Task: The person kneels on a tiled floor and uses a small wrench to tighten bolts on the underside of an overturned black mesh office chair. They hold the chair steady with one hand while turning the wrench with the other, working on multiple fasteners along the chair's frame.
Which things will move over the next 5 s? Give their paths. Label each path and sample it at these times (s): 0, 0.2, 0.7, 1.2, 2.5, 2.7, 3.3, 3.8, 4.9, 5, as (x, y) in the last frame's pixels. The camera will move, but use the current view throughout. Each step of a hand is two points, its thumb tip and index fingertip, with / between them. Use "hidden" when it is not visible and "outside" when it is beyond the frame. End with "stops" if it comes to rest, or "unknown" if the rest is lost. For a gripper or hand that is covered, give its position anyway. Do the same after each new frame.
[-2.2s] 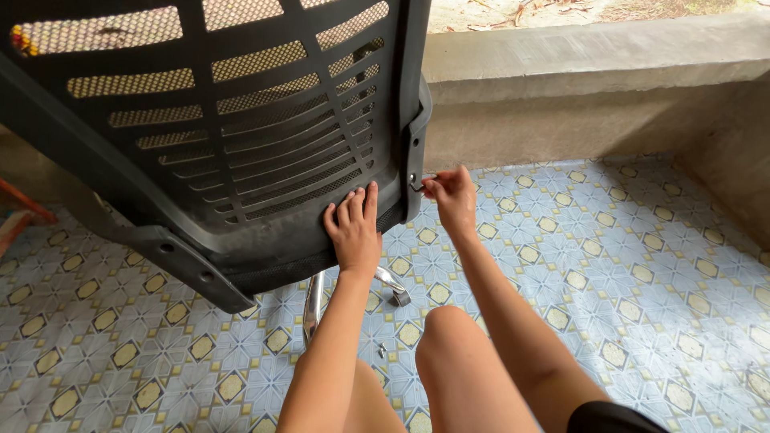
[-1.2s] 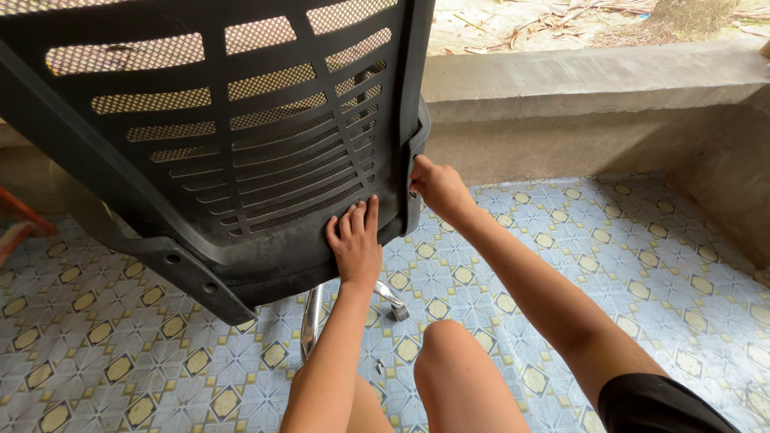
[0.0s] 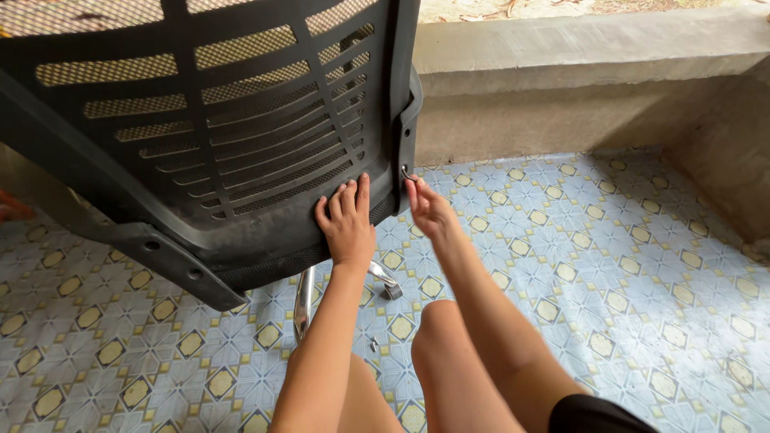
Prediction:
left hand: (365, 221)/(363, 175) (366, 223)/(363, 176) (355, 206)/(375, 170) (383, 207)/(377, 162) (373, 199)/(375, 160) stops
right hand: (422, 183)/(418, 180) (422, 177)/(417, 175) (416, 166)/(420, 157) (409, 157)/(415, 153) (416, 162)/(424, 160) (402, 160)/(408, 153) (413, 179)/(410, 175) (414, 160)/(422, 158) (416, 162)/(420, 162) (416, 172)/(413, 171)

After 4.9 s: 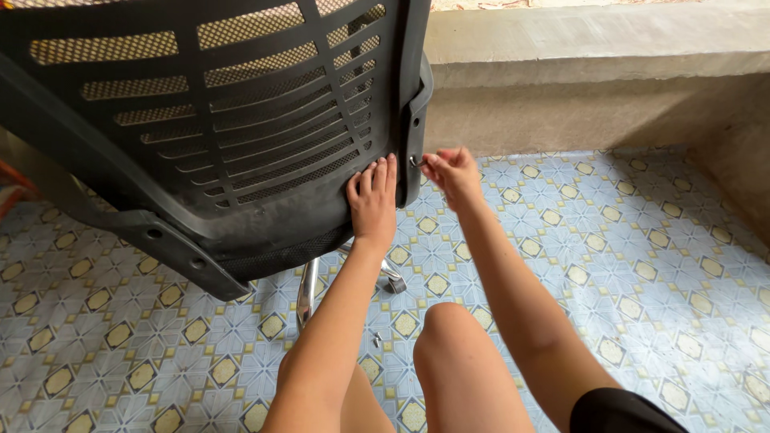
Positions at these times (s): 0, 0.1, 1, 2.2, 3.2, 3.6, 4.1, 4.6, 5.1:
left hand: (387, 188)/(389, 155) (388, 189)/(390, 156) (383, 191)/(389, 154) (386, 183)/(382, 150) (366, 180)/(341, 141) (371, 188)/(344, 147) (373, 205)/(347, 143) (371, 204)/(346, 145) (377, 200)/(349, 139)
right hand: (431, 156)/(435, 156) (431, 166)/(427, 165) (419, 151)/(431, 148) (430, 165)/(426, 164) (427, 159)/(432, 158) (424, 168)/(427, 164) (427, 173)/(429, 171) (429, 176)/(425, 179) (433, 167)/(431, 171)

